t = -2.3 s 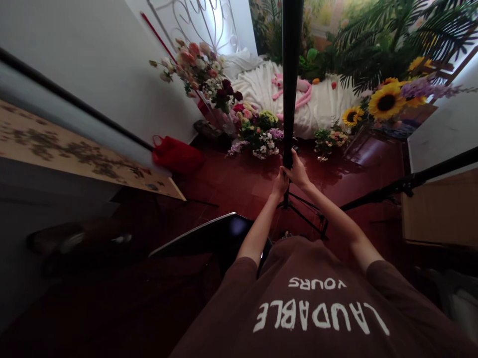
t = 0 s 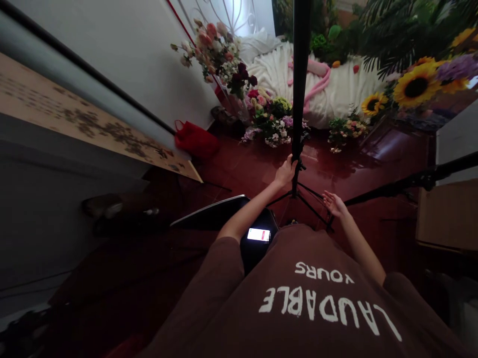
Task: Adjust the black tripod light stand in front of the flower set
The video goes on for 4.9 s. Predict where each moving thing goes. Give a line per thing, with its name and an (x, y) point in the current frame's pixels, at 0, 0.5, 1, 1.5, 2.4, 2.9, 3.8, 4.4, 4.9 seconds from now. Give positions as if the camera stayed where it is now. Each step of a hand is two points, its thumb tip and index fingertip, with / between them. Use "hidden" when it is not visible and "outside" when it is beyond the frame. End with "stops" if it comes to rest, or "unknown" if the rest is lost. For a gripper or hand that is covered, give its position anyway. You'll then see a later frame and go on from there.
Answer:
black tripod light stand: (412, 181) (412, 181) (431, 170) (428, 171) (428, 168) (434, 166) (430, 166) (416, 179) (416, 179)
black tripod light stand: (297, 139) (301, 128) (301, 128) (301, 128) (301, 128) (301, 128) (301, 128) (301, 128) (299, 133)
left hand: (296, 161)/(293, 155) (343, 207)/(342, 202) (399, 191)/(402, 180) (399, 190)/(399, 183) (403, 188)/(402, 181) (438, 174)/(441, 159) (435, 175)/(441, 165) (329, 181)/(328, 183) (298, 157)/(297, 155)
right hand: (328, 195)/(326, 192) (372, 220)/(371, 216) (395, 216)/(392, 213) (406, 201)/(404, 196) (401, 202)/(404, 194) (405, 199)/(406, 194) (405, 194)/(409, 191) (371, 204)/(374, 203) (336, 206)/(337, 203)

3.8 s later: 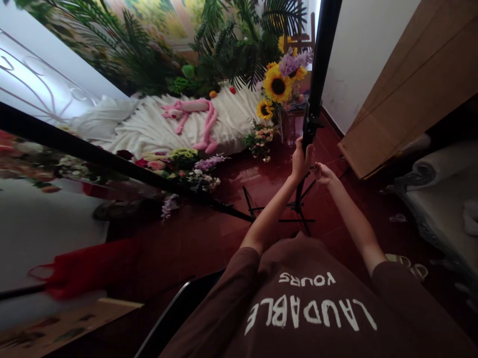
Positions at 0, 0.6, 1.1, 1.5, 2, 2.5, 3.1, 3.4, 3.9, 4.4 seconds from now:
black tripod light stand: (308, 139) (309, 152) stops
black tripod light stand: (168, 186) (168, 186) (177, 191) (176, 189) (172, 189) (165, 188) (162, 190) (157, 193) (168, 191) (173, 187)
left hand: (309, 147)/(309, 136) (260, 197)/(263, 198) (213, 201)/(214, 198) (216, 198)/(213, 196) (217, 199)/(214, 196) (211, 199)/(211, 197) (183, 187)/(179, 178) (183, 187)/(182, 180) (196, 198)/(192, 192) (266, 205)/(255, 203)
right hand: (314, 165)/(313, 162) (304, 188)/(304, 187) (283, 210)/(281, 208) (243, 207)/(240, 213) (225, 207)/(225, 205) (228, 209)/(225, 208) (229, 202)/(228, 203) unknown

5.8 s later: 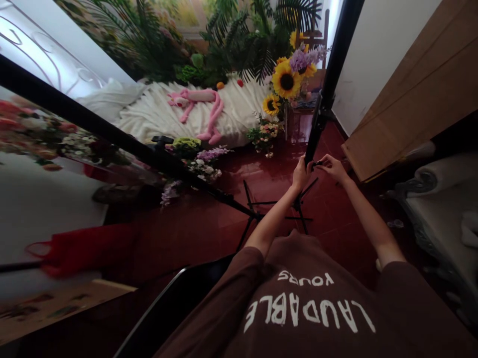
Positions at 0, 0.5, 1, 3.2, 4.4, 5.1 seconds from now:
black tripod light stand: (314, 139) (314, 139) (313, 140) (314, 151) stops
black tripod light stand: (178, 169) (178, 169) (178, 169) (178, 169) (183, 176) (172, 178)
left hand: (311, 162)/(309, 156) (311, 162)/(309, 156) (311, 162)/(309, 156) (258, 212)/(270, 209) (211, 191)/(219, 190) (213, 190)/(217, 187)
right hand: (315, 166)/(320, 164) (313, 145)/(333, 112) (306, 135)/(324, 108) unknown

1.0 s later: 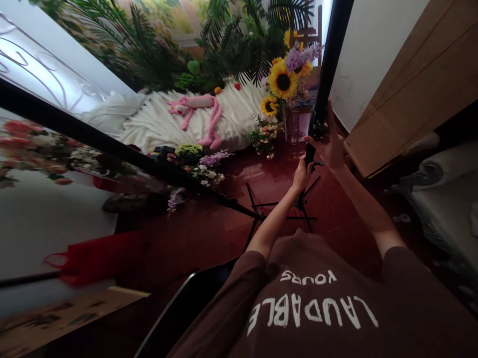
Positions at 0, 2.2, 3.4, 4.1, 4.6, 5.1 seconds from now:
black tripod light stand: (312, 139) (315, 150) stops
black tripod light stand: (178, 176) (178, 176) (178, 186) (165, 190) (149, 196) (149, 190)
left hand: (312, 162)/(309, 155) (258, 221)/(272, 214) (215, 196)/(222, 194) (217, 195)/(220, 191) stops

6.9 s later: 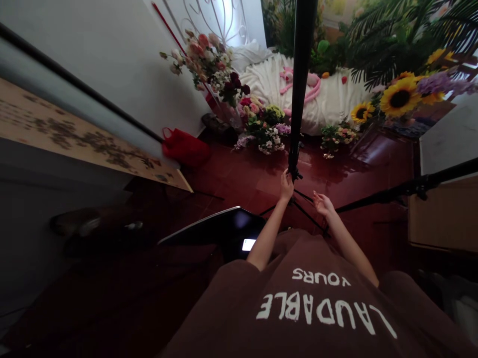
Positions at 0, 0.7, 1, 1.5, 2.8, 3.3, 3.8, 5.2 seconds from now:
black tripod light stand: (405, 188) (405, 188) (416, 178) (414, 179) (414, 178) (419, 178) (413, 177) (407, 178)
black tripod light stand: (294, 149) (316, 140) stops
left hand: (290, 174)/(290, 171) (355, 191)/(354, 190) (394, 198)/(395, 188) (394, 196)/(395, 190) (392, 195)/(394, 190) (393, 196)/(394, 189) (393, 196)/(394, 190) (372, 197)/(370, 195)
right hand: (317, 196)/(316, 193) (361, 228)/(362, 225) (383, 220)/(382, 219) (401, 205)/(398, 203) (398, 190)/(397, 187) (450, 170)/(454, 160) (431, 200)/(424, 191) (399, 206)/(400, 203)

